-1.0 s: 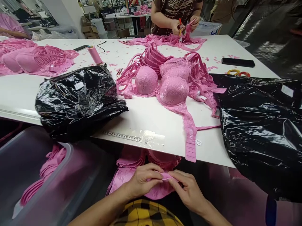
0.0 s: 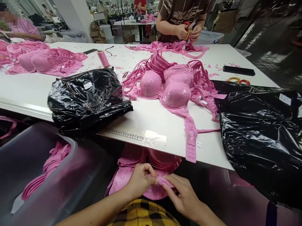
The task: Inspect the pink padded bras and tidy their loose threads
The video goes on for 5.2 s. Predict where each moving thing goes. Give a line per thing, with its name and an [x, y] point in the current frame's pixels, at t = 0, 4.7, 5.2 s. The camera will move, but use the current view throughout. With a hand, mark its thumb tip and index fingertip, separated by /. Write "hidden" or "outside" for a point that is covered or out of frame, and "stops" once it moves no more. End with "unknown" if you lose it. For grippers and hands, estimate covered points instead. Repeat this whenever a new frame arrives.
pink padded lace bra: [140, 185] hidden [147, 182]

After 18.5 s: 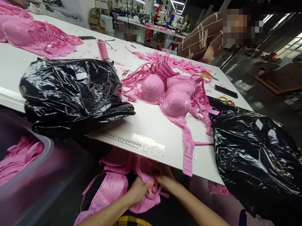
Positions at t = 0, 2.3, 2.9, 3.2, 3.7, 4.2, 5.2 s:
pink padded lace bra: [132, 193] [127, 190] [126, 189] [125, 191] [127, 191] stops
left hand: [156, 180]/[153, 191] [138, 179]/[135, 176] [138, 184]/[136, 178] unknown
right hand: [154, 174]/[149, 175] [146, 185]/[142, 185] [141, 182]/[138, 185] [142, 183]/[140, 183] [149, 185]/[150, 193] [145, 187]/[150, 195] [143, 190]/[141, 184]

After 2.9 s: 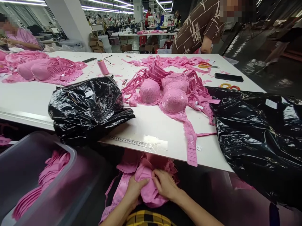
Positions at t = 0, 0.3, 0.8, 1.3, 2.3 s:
right hand: [153, 178]/[151, 181] [154, 179]/[152, 179] [160, 179]/[162, 187] [158, 182]/[163, 189] [155, 185]/[154, 180]

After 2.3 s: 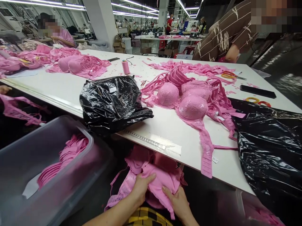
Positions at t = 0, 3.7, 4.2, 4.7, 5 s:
pink oval bra pad: hidden hidden hidden [206, 216] [161, 187]
left hand: [158, 176]/[157, 174] [144, 163]/[147, 159] [143, 161]/[146, 157] [188, 212]/[193, 204] [163, 191]/[165, 191]

